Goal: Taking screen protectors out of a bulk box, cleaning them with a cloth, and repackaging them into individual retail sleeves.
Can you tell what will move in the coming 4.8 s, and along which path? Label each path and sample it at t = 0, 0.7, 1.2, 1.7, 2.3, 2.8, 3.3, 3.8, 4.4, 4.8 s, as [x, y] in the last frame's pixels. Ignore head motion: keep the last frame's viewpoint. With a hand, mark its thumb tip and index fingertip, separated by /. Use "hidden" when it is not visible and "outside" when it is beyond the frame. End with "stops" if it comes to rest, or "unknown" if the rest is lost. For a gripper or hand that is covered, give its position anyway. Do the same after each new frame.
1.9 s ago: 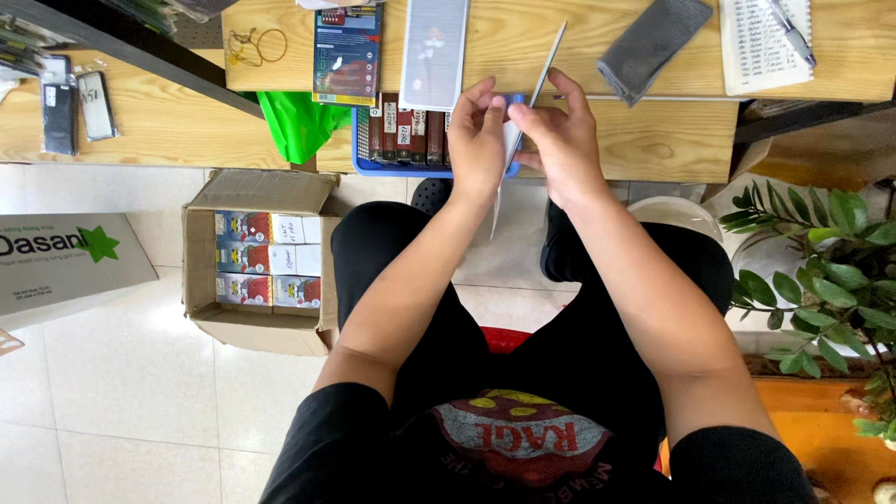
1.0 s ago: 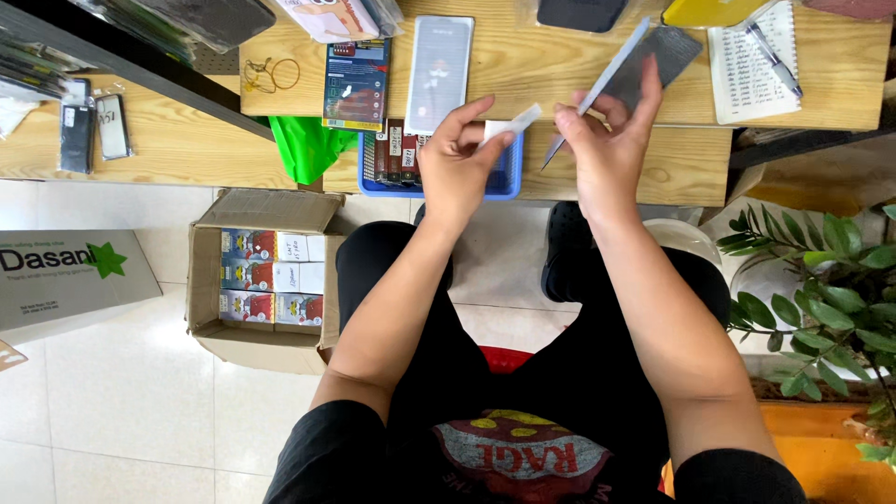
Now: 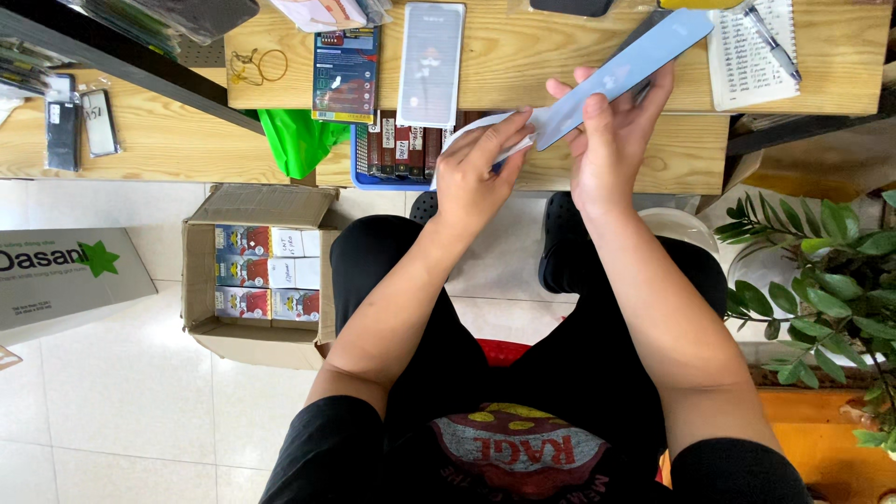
tempered glass screen protector: [623, 76] [620, 83] [607, 90] [558, 66] [548, 56] [539, 90] [548, 59] [553, 34] [577, 139] [574, 133]
translucent white sleeve: [473, 137] [488, 137] [506, 146] [532, 158] [514, 149] [529, 141] [531, 140] [519, 165] [539, 225] [540, 203]
left hand: [525, 140]/[525, 111] [522, 143]/[531, 114] [527, 145]/[525, 110] [520, 136]/[497, 83] [498, 128]/[476, 72] [503, 133]/[485, 77] [514, 135]/[490, 68] [503, 127]/[523, 136] [530, 146]/[550, 154] [517, 139]/[588, 145]
right hand: [594, 99]/[654, 53] [604, 89]/[656, 64] [569, 102]/[661, 66] [607, 119]/[629, 52] [566, 115]/[565, 121] [575, 114]/[570, 125] [580, 103]/[573, 111] [601, 98]/[588, 70] [660, 48]/[586, 51] [668, 52]/[598, 45]

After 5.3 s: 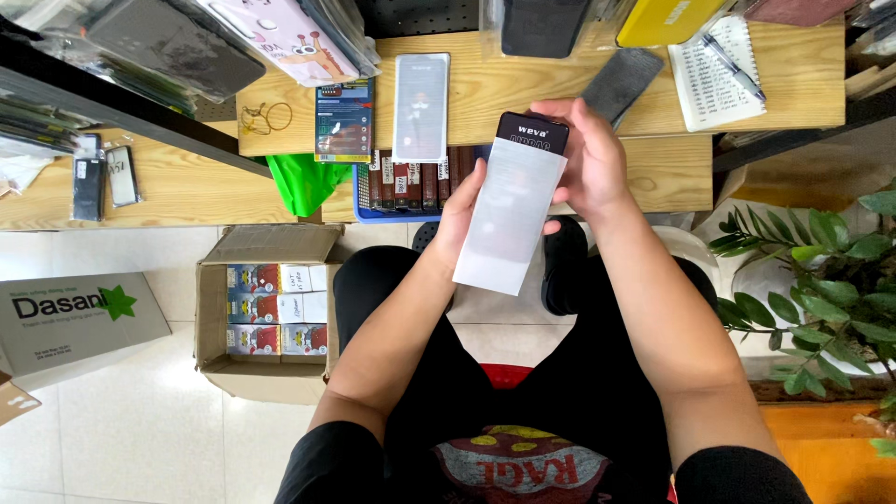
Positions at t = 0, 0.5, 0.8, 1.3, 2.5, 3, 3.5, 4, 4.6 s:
tempered glass screen protector: [517, 188] [492, 202] [499, 197] [492, 134] [504, 95] stops
translucent white sleeve: [508, 216] [492, 202] [499, 197] [492, 134] [504, 95] stops
tempered glass screen protector: [420, 108] [420, 108] [420, 108] [420, 108] [420, 108] [417, 100] [425, 105] [446, 129] [444, 141]
translucent white sleeve: [420, 108] [420, 108] [420, 108] [420, 108] [420, 108] [417, 100] [425, 105] [446, 129] [448, 160]
left hand: [484, 155]/[543, 161] [472, 142]/[523, 143] [506, 159]/[524, 134] [481, 140]/[454, 116] [454, 139]/[420, 101] [438, 139]/[404, 90] [409, 128]/[395, 84] [426, 147]/[429, 130] [399, 123]/[505, 127]
right hand: [583, 101]/[537, 106] [537, 139]/[520, 129] [535, 138]/[538, 133] [511, 150]/[512, 137] [507, 157]/[501, 119] [492, 169]/[493, 139] [489, 176]/[490, 147] [472, 177]/[467, 179] [479, 202]/[479, 197]

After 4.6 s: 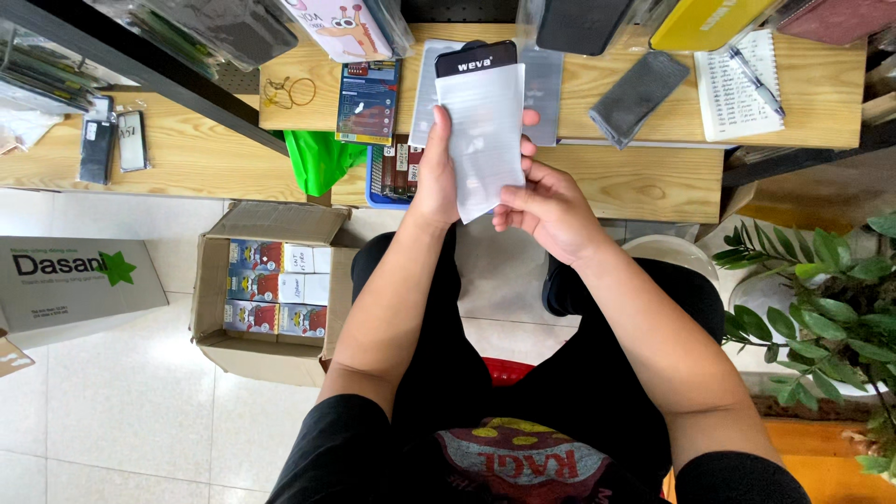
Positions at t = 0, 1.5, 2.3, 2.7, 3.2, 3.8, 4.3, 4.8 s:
tempered glass screen protector: [482, 122] [710, 131] [550, 196] [519, 172] [517, 168] [461, 133] [503, 159] [519, 168]
translucent white sleeve: [483, 141] [601, 256] [521, 181] [481, 167] [480, 161] [426, 126] [467, 123] [496, 131]
left hand: [431, 104]/[534, 117] [583, 228]/[647, 257] [515, 145]/[588, 168] [478, 140]/[555, 139] [484, 131]/[542, 140] [416, 99]/[505, 101] [472, 124]/[537, 126] [500, 137]/[539, 127]
right hand: [499, 191]/[499, 187] [806, 90]/[774, 49] [611, 138]/[560, 123] [592, 111]/[590, 154] [560, 157]/[562, 114] [467, 257]/[445, 203] [523, 209]/[497, 142] [513, 201]/[502, 121]

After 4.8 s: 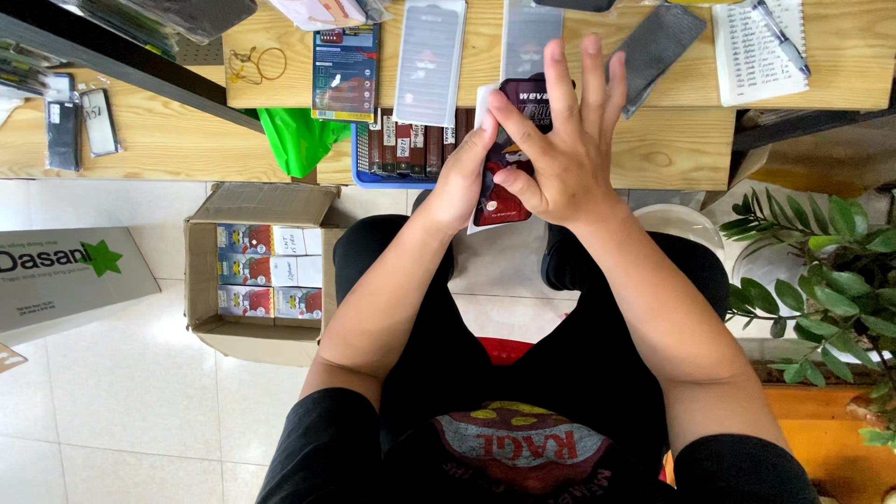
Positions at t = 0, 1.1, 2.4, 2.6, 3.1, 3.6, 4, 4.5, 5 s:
tempered glass screen protector: [512, 151] [469, 121] [442, 106] [453, 110] [442, 104] [430, 105] [430, 106] [470, 119] [498, 145]
translucent white sleeve: [484, 109] [413, 92] [390, 89] [397, 80] [383, 70] [391, 121] [391, 123] [413, 86] [451, 98]
left hand: [491, 111]/[534, 96] [421, 82]/[502, 75] [379, 69]/[483, 54] [395, 70]/[484, 50] [381, 70]/[469, 48] [364, 66]/[458, 38] [365, 66]/[460, 40] [418, 80]/[499, 78] [446, 91]/[532, 101]
right hand: [507, 185]/[493, 93] [460, 231]/[438, 162] [471, 238]/[446, 180] [497, 206]/[476, 140] [446, 256]/[418, 194] [481, 244]/[455, 177] [484, 239]/[461, 173] [503, 213]/[471, 140] [494, 234]/[456, 164]

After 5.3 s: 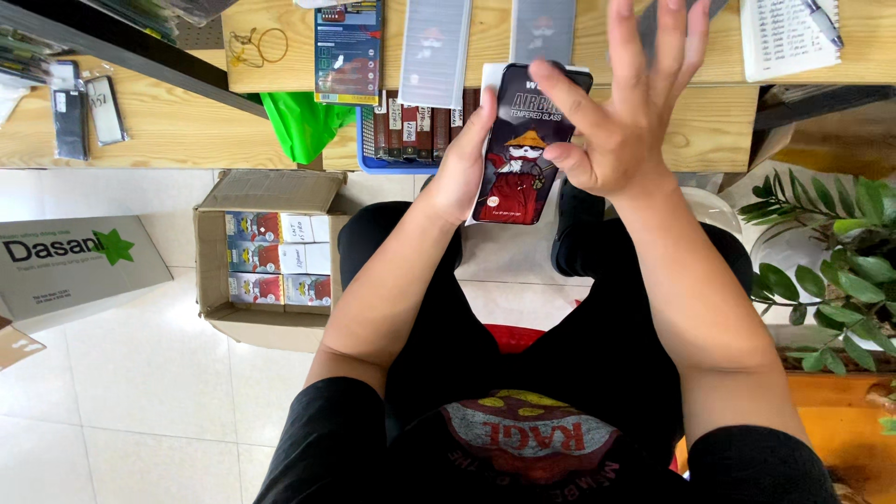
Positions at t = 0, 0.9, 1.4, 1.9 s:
tempered glass screen protector: [526, 144] [507, 136] [492, 116] [441, 79]
translucent white sleeve: [491, 84] [467, 75] [448, 60] [395, 51]
left hand: [493, 90]/[556, 93] [463, 73]/[538, 77] [449, 58]/[496, 60] [393, 41]/[432, 34]
right hand: [557, 166]/[532, 66] [567, 138]/[556, 41] [562, 139]/[522, 70] [540, 179]/[487, 133]

